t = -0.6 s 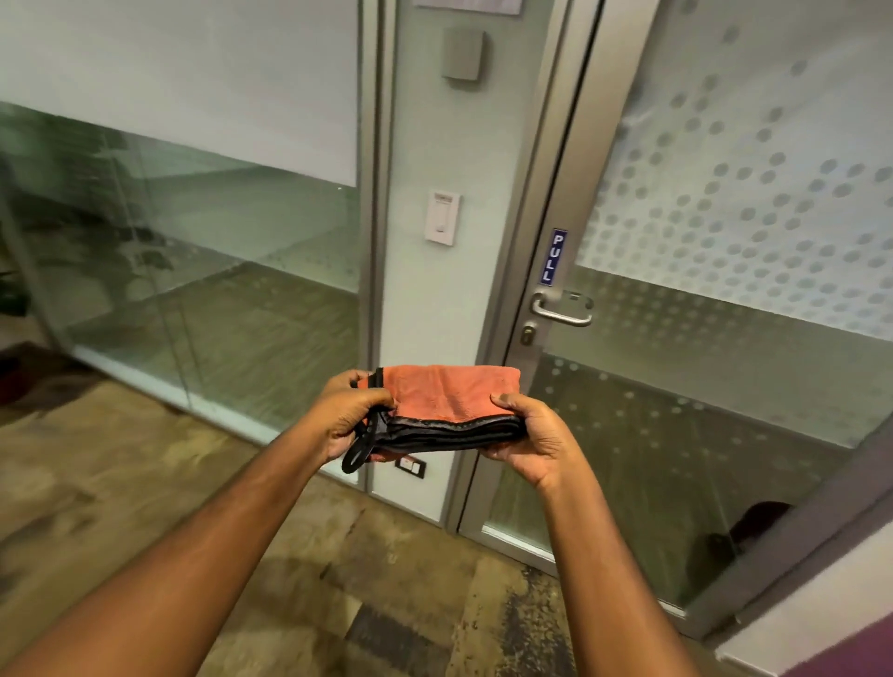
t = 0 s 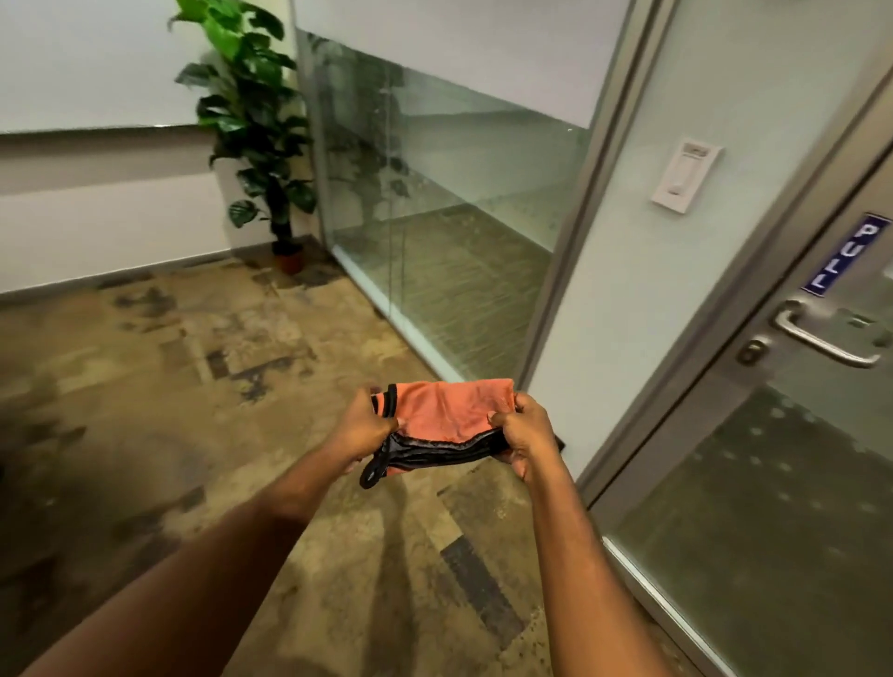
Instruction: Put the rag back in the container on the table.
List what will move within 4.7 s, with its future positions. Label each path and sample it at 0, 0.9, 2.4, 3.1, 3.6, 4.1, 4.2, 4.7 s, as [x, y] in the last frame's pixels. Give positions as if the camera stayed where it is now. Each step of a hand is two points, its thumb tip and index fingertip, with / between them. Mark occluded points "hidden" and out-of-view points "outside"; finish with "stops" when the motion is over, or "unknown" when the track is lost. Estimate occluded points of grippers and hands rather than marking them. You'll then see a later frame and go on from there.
orange rag with black trim: [446, 423] [109, 527] outside outside outside outside stops
left hand: [401, 423]/[381, 395] outside outside outside outside outside outside outside
right hand: [491, 424]/[487, 404] [126, 514]/[107, 495] outside outside outside outside outside outside

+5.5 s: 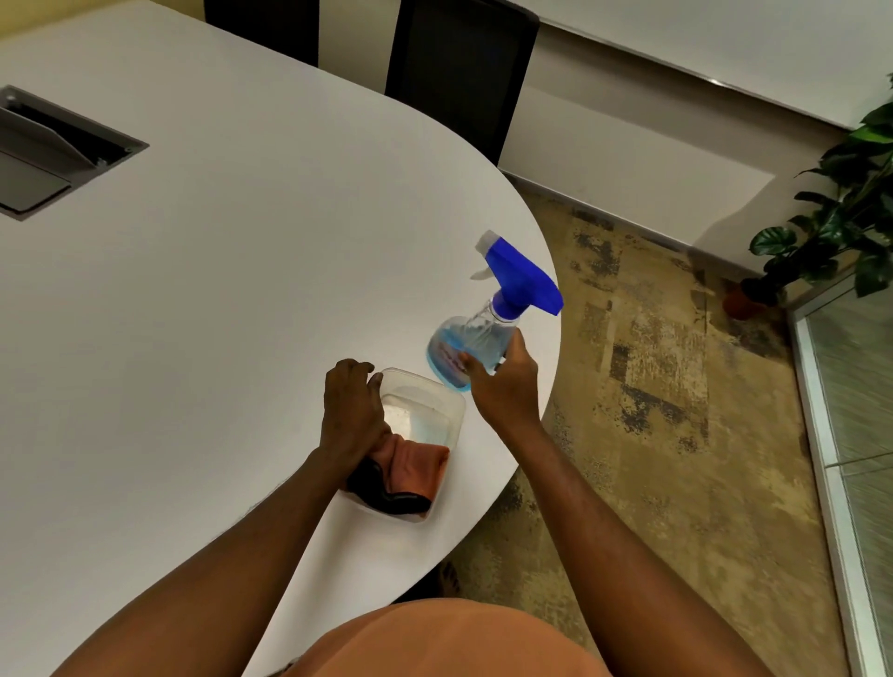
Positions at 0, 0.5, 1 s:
spray bottle with blue trigger: [487, 324] [426, 374] [418, 387]
left hand: [371, 377]/[367, 371] [353, 390]/[350, 381] [368, 409]/[360, 397]
right hand: [459, 353]/[481, 330] [413, 403]/[429, 369] [408, 412]/[426, 383]

